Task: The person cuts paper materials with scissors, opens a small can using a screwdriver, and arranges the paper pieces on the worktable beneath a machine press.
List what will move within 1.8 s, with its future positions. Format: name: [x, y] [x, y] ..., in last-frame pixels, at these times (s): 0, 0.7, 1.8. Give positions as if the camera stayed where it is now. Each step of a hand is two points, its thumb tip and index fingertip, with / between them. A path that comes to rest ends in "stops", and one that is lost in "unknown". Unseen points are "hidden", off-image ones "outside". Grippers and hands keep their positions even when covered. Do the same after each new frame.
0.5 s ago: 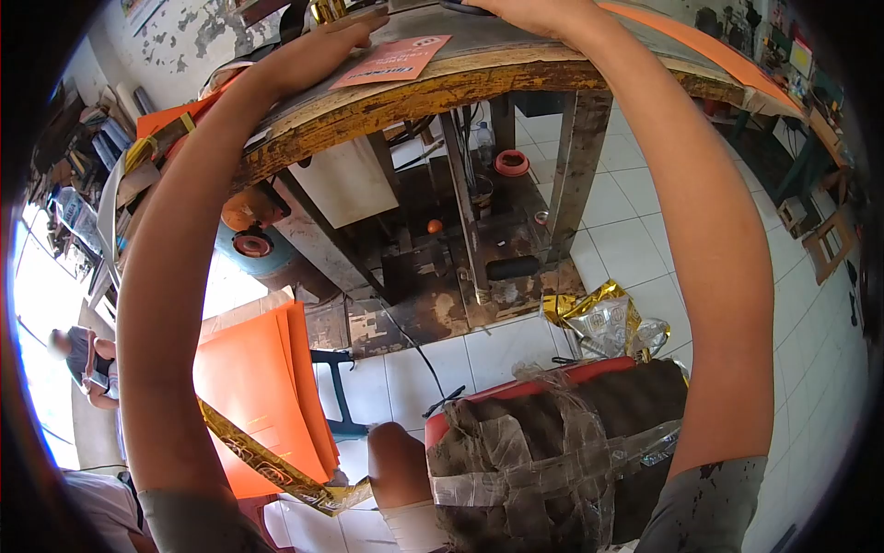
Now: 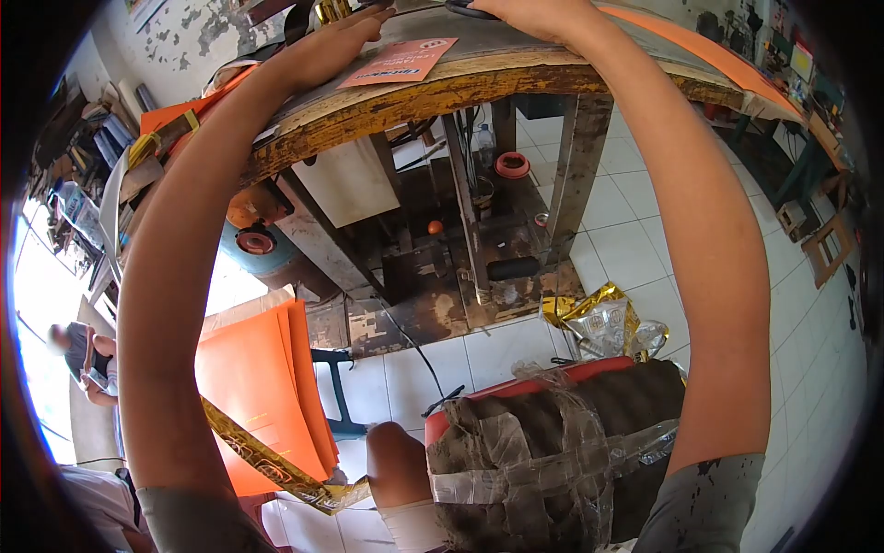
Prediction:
left hand: [365, 27]/[378, 12] [354, 28]/[361, 24] [355, 16]/[356, 11]

